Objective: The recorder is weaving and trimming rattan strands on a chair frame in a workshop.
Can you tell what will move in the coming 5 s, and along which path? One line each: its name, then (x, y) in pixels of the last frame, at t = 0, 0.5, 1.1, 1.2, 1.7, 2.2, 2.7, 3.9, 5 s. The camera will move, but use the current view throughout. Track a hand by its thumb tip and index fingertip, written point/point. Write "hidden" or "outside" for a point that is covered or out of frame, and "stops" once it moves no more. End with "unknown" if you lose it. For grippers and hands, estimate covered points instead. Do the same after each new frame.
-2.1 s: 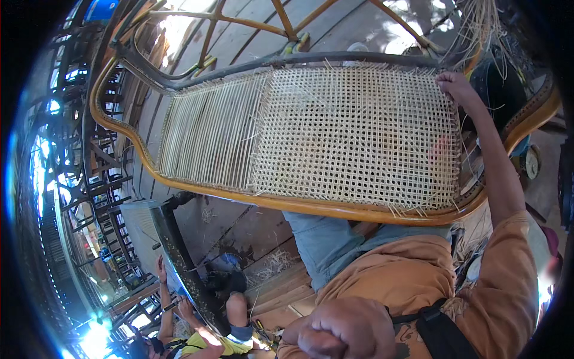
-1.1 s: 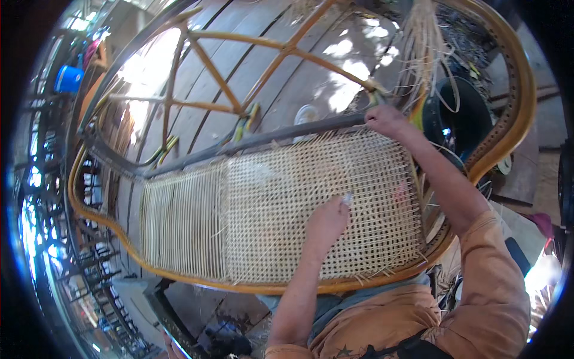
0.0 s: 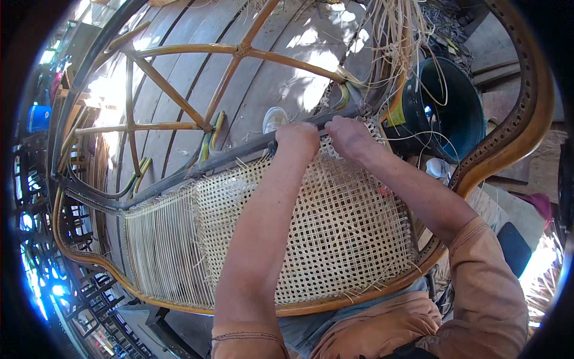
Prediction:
small dark-handled knife: (272, 148) (264, 149) (262, 153) (263, 154) (261, 155) (282, 145) (271, 148) hidden (250, 211)
left hand: (308, 144)/(304, 139) (308, 145)/(303, 143) (313, 149)/(302, 146) (314, 149)/(301, 147) (303, 142)/(299, 143) (313, 141)/(311, 141) (308, 141)/(306, 138) (301, 151)/(300, 151) (261, 215)/(258, 223)
right hand: (337, 135)/(334, 134) (337, 136)/(337, 135) (338, 136)/(336, 135) (339, 136)/(336, 135) (335, 137)/(335, 134) (336, 135)/(333, 135) (331, 135)/(335, 133) (332, 132)/(334, 130) (335, 91)/(333, 87)

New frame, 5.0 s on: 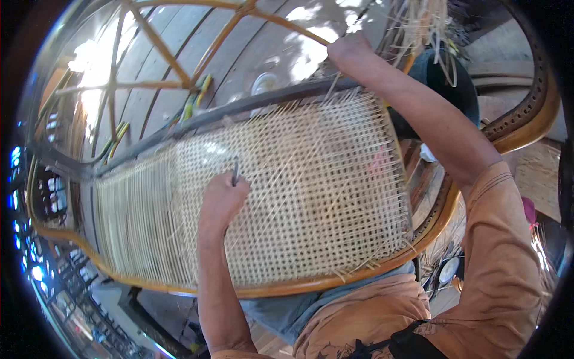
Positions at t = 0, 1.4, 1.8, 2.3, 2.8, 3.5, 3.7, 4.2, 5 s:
small dark-handled knife: (235, 174) hidden (255, 123) (253, 129) (258, 125) (249, 129) (247, 130) (240, 132) (218, 148)
thin rattan strand: (332, 87) hidden hidden hidden hidden (280, 112) (290, 106) hidden hidden
left hand: (248, 180)/(242, 189) (291, 121)/(284, 125) (295, 110)/(291, 107) (302, 117)/(294, 117) (299, 116)/(293, 115) (270, 115)/(258, 122) (275, 109)/(262, 120) (289, 114)/(284, 114) (276, 129)/(267, 128)
right hand: (340, 59)/(337, 56) (336, 111)/(335, 109) (333, 107)/(335, 106) (331, 105)/(332, 107) (327, 106)/(325, 107) (292, 109)/(292, 111) (295, 107)/(292, 106) (326, 111)/(328, 110) (321, 111)/(314, 110)

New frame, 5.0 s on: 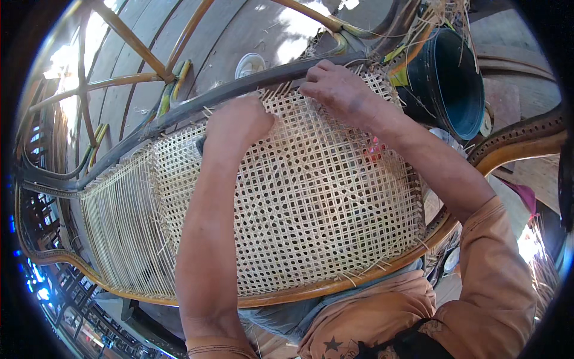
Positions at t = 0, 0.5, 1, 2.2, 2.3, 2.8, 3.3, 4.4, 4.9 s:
small dark-handled knife: (201, 145) (189, 204) (223, 141) (231, 123) (239, 123) (241, 134) (237, 122) (256, 114) (262, 146)
left hand: (267, 118)/(256, 117) (251, 156)/(235, 170) (281, 118)/(270, 120) (282, 115)/(280, 116) (286, 110)/(284, 111) (289, 115)/(286, 112) (285, 115)/(286, 109) (266, 121)/(270, 117) (271, 156)/(267, 164)
right hand: (320, 95)/(311, 93) (310, 97)/(301, 93) (308, 108)/(313, 102) (324, 105)/(335, 107) (325, 106)/(337, 106) (312, 103)/(319, 99) (316, 104)/(314, 100) (333, 73)/(332, 73) (338, 58)/(337, 57)

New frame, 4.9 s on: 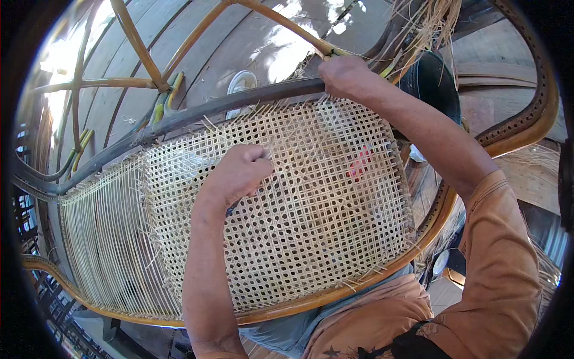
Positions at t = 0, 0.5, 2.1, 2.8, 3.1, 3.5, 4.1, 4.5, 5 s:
small dark-handled knife: (263, 157) (262, 158) (259, 179) (266, 176) (259, 177) (251, 181) (251, 188) (223, 207) (196, 245)
left hand: (271, 167)/(266, 175) (268, 171)/(263, 180) (264, 188)/(263, 196) (269, 186)/(266, 191) (262, 187)/(258, 195) (253, 191)/(250, 201) (248, 201)/(246, 213) (230, 211)/(226, 227) (204, 250)/(196, 264)
right hand: (332, 78)/(330, 77) (342, 77)/(345, 71) (318, 94)/(322, 87) (331, 96)/(333, 94) (323, 99)/(332, 96) (321, 100)/(331, 97) (319, 103)/(328, 100) (331, 96)/(336, 93) (336, 88)/(336, 85)

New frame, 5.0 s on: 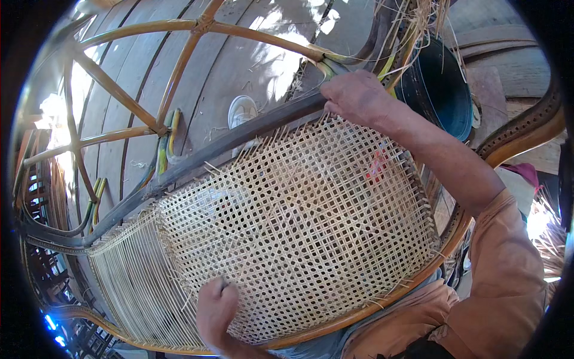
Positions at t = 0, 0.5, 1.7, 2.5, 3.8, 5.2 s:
small dark-handled knife: (223, 285) hidden outside (277, 284) hidden outside
thin rattan strand: hidden hidden outside hidden hidden (258, 358)
left hand: (231, 288)/(227, 302) outside outside (284, 293)/(263, 287) (249, 333)/(245, 334) outside
right hand: (335, 101)/(334, 97) (338, 96)/(333, 98) (287, 338)/(286, 333) (329, 239)/(323, 234) (257, 314)/(258, 311) (449, 249)/(453, 242)

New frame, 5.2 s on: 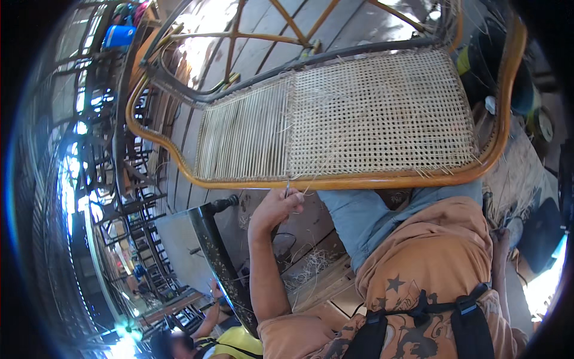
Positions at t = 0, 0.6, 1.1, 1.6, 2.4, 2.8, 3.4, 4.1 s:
small dark-handled knife: (287, 191) (283, 194) (282, 196) (277, 187) (269, 198) (314, 198) (402, 198) (368, 89)
thin rattan strand: (306, 188) (304, 184) (302, 180) (297, 178) (290, 183) (278, 203) hidden hidden
metal scissors: hidden (510, 227) (495, 212) (489, 198) (421, 183) (404, 196) hidden hidden
left hand: (300, 196)/(298, 204) (297, 193)/(298, 198) (293, 189)/(295, 189) (282, 184)/(287, 179) (281, 191)/(284, 194) (260, 223)/(263, 225) (390, 207)/(386, 203) (372, 91)/(363, 85)
right hand: (495, 236)/(500, 232) (511, 245)/(514, 243) (495, 225)/(491, 219) (486, 220)/(482, 210) (417, 196)/(428, 192) (408, 211)/(419, 200) (487, 217)/(489, 204) (428, 52)/(428, 52)

